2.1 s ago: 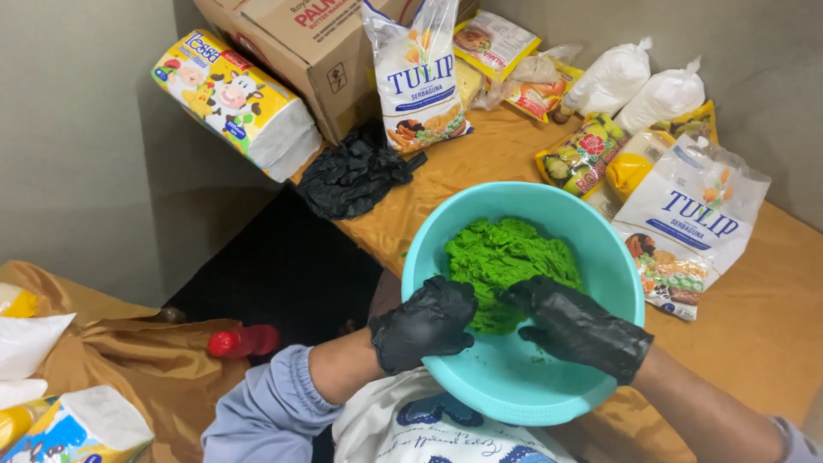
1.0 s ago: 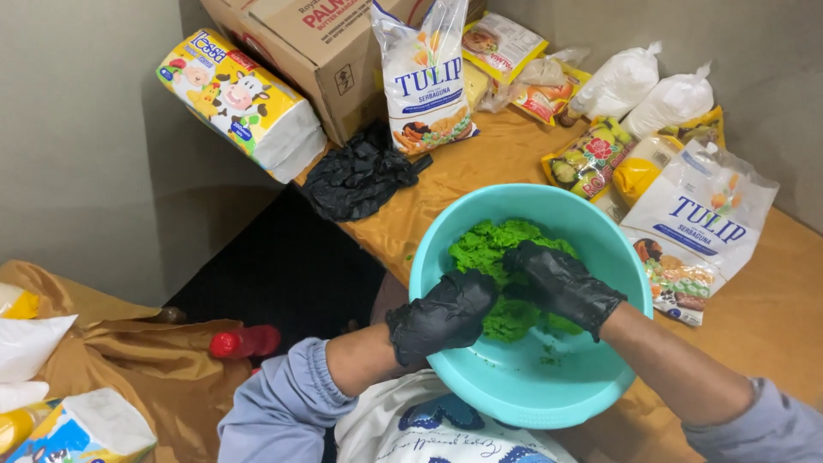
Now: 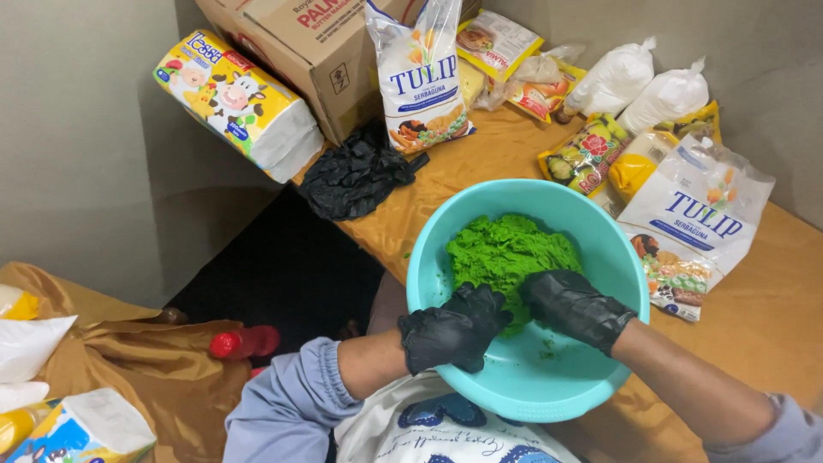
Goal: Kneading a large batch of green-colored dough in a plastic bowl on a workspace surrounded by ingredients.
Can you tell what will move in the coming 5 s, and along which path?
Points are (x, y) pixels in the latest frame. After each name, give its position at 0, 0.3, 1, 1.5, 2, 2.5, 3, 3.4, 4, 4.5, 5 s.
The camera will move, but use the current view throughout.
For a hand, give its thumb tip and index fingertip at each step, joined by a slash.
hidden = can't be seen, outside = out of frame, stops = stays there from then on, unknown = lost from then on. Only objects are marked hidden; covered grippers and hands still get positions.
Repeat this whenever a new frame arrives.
green dough: (511, 266) (509, 265) (510, 276) (492, 289) (499, 270) (509, 279) (519, 311) (488, 289) (510, 263) (543, 298) (500, 312)
left hand: (477, 372)/(508, 320) (489, 358)/(508, 312) (427, 261)/(414, 202) (432, 262)/(415, 203) (441, 243)/(436, 206) (436, 264)/(437, 215) stops
right hand: (521, 305)/(517, 291) (517, 304)/(518, 282) (543, 284)/(543, 237) (481, 370)/(498, 348) (456, 259)/(467, 250) (465, 223)/(473, 237) (546, 313)/(549, 310) (502, 373)/(490, 361) (463, 278)/(446, 274) (560, 256)/(538, 232) (546, 342)/(539, 310)

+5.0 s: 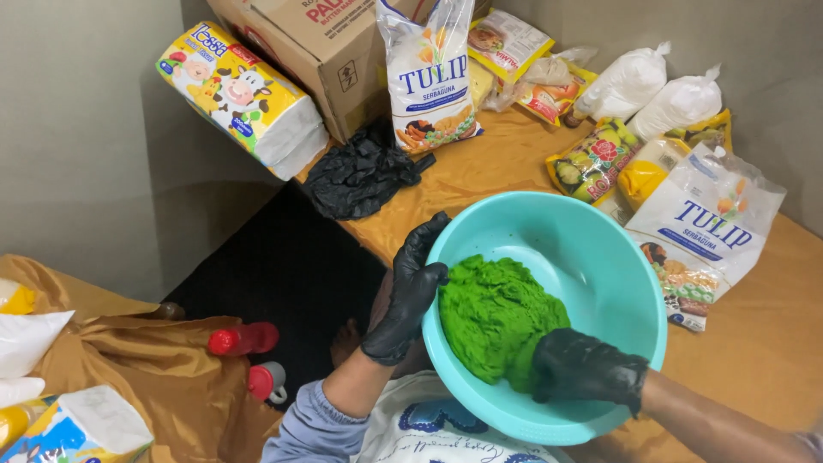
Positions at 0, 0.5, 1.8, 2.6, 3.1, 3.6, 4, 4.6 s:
green dough: (503, 319) (522, 275) (508, 283) (516, 289) (518, 314) (505, 304) (505, 303) (513, 291)
left hand: (442, 274)/(443, 218) (443, 276)/(447, 220) (445, 274)/(457, 222) (444, 274)/(458, 225) (447, 279)/(460, 226) (447, 275)/(461, 227) (445, 271)/(459, 226) (449, 267)/(465, 232)
right hand: (549, 351)/(543, 318) (485, 278)/(471, 271) (453, 309)/(471, 323) (541, 268)/(536, 264) (539, 400)/(521, 350) (507, 281)/(504, 272) (448, 330)/(450, 262) (448, 338)/(449, 303)

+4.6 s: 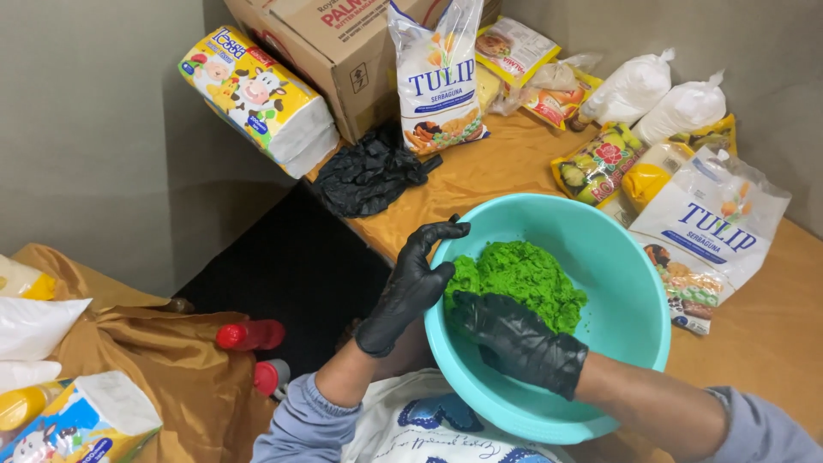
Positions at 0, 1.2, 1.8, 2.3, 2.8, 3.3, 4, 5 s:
green dough: (514, 291) (519, 307) (532, 269) (520, 286) (518, 303) stops
left hand: (452, 264)/(467, 230) (483, 314)/(499, 245) (496, 285)/(503, 277) (485, 306)/(494, 276) (492, 305)/(500, 295) (547, 359)/(594, 308) (542, 361)/(586, 312) (497, 289)/(496, 273)
right hand: (450, 336)/(451, 302) (548, 288)/(544, 253) (613, 300)/(585, 297) (563, 313)/(546, 275) (561, 326)/(550, 310) (609, 248)/(612, 236) (607, 252)/(617, 244) (542, 324)/(526, 272)

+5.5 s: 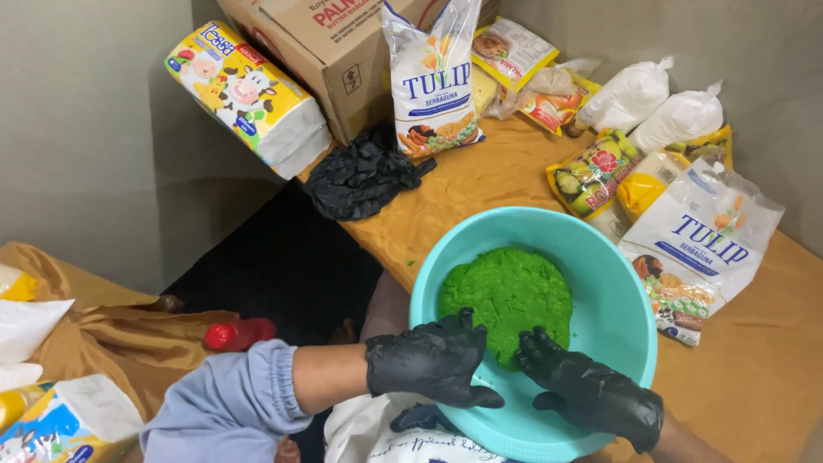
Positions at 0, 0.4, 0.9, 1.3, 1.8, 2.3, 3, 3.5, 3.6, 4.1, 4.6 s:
turquoise plastic bowl: (532, 333) (532, 333) (532, 333) (532, 333) (532, 333) (532, 333) (532, 333) (532, 333) (532, 333) (532, 333) (529, 295)
green dough: (507, 304) (506, 307) (506, 304) (502, 306) (508, 305) (504, 308) (507, 312) (507, 316) (507, 314) (523, 265) (516, 283)
left hand: (500, 406)/(477, 333) (488, 361)/(471, 330) (465, 293)/(442, 289) (470, 274)/(456, 269) (438, 264)/(431, 247) (483, 278)/(478, 240) (486, 293)/(492, 252) (492, 284)/(505, 244) (493, 285)/(504, 240) (489, 278)/(509, 277) (468, 242)/(466, 201)
right hand: (536, 405)/(519, 356) (526, 389)/(509, 349) (509, 368)/(491, 348) (517, 297)/(515, 284) (534, 269)/(542, 270) (537, 267)/(542, 252) (506, 292)/(538, 264) (520, 292)/(538, 262) (527, 289)/(542, 260) (561, 309)/(571, 292) (546, 259)/(554, 238)

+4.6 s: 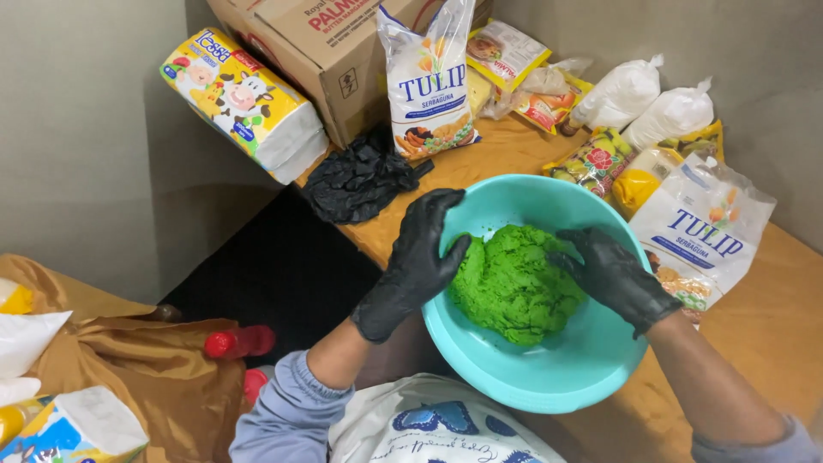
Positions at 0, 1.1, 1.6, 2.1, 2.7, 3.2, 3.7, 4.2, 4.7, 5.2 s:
turquoise plastic bowl: (536, 293) (531, 313) (532, 319) (531, 314) (534, 313) (534, 322) (543, 302) (539, 295) (524, 294) (529, 307)
green dough: (517, 283) (507, 313) (521, 298) (538, 323) (499, 318) (515, 282) (529, 296) (524, 290) (516, 293) (519, 304)
left hand: (469, 243)/(466, 202) (460, 272)/(457, 237) (451, 282)/(452, 233) (450, 285)/(448, 239) (458, 262)/(453, 237) (457, 273)/(453, 238) (454, 285)/(451, 240) stops
right hand: (547, 257)/(553, 237) (457, 357)/(452, 281) (494, 271)/(503, 242) (514, 266)/(527, 250) (503, 349)/(538, 279) (527, 299)/(560, 266) (568, 369)/(570, 336) (522, 311)/(545, 358) (506, 361)/(509, 346) (515, 364)/(534, 360)

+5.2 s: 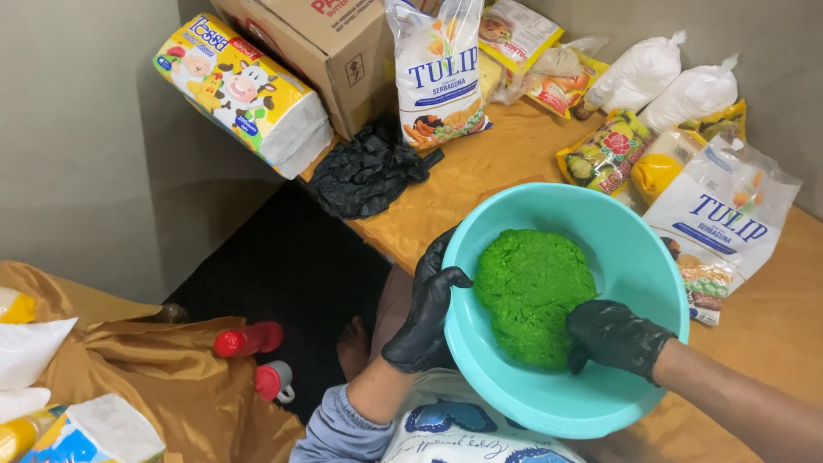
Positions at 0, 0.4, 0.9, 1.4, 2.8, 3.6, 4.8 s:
turquoise plastic bowl: (566, 310) (560, 313) (560, 318) (557, 317) (566, 331) (566, 330) (569, 322)
green dough: (535, 296) (514, 289) (522, 275) (521, 275) (550, 354) (536, 339) (522, 307)
left hand: (470, 275)/(464, 230) (470, 279)/(467, 228) (464, 278)/(466, 230) (457, 275)/(463, 226) (464, 293)/(471, 238) (469, 293)/(477, 240) (477, 287)/(478, 229)
right hand: (532, 357)/(551, 353) (481, 358)/(505, 377) (466, 298)/(469, 324) (457, 303)/(451, 295) (598, 351)/(580, 302) (529, 368)/(546, 383) (460, 296)/(452, 281)

